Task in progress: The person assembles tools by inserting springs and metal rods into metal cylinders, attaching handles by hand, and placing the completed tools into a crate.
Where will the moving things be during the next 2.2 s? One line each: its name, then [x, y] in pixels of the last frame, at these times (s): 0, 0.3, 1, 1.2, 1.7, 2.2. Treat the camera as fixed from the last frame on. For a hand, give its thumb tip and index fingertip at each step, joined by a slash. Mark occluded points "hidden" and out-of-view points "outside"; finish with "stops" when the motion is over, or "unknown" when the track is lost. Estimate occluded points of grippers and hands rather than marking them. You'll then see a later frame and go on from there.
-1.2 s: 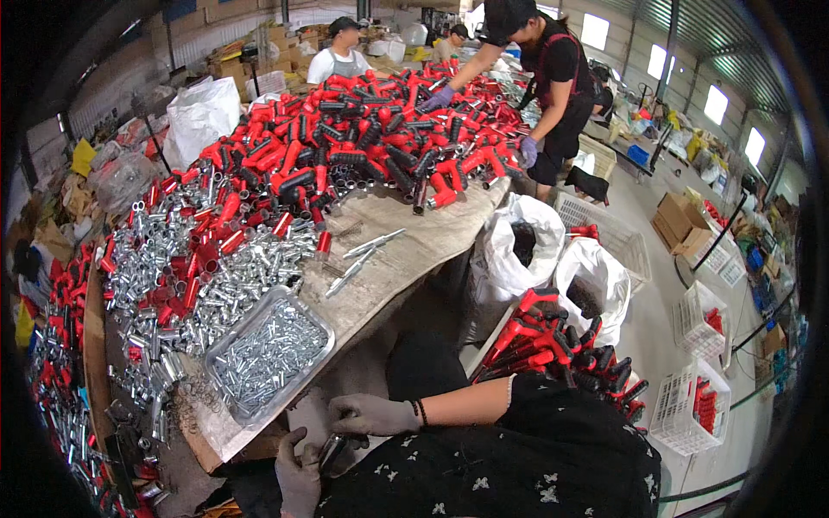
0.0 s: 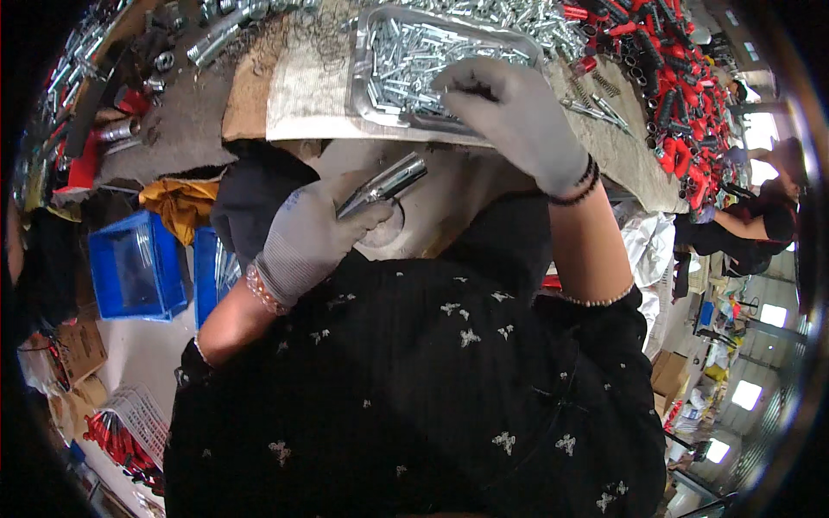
shiny metal cylinder: [383, 185] [374, 201] [400, 222] [401, 234] [427, 240] [437, 222]
left hand: [381, 211]/[375, 182] [388, 220]/[379, 196] [393, 243]/[383, 216] [402, 254]/[388, 223] [416, 269]/[410, 235] [421, 250]/[419, 211]
right hand: [451, 107]/[439, 91] [409, 195]/[414, 183] [413, 234]/[421, 208] [412, 245]/[427, 213] [444, 248]/[460, 219] [444, 230]/[444, 203]

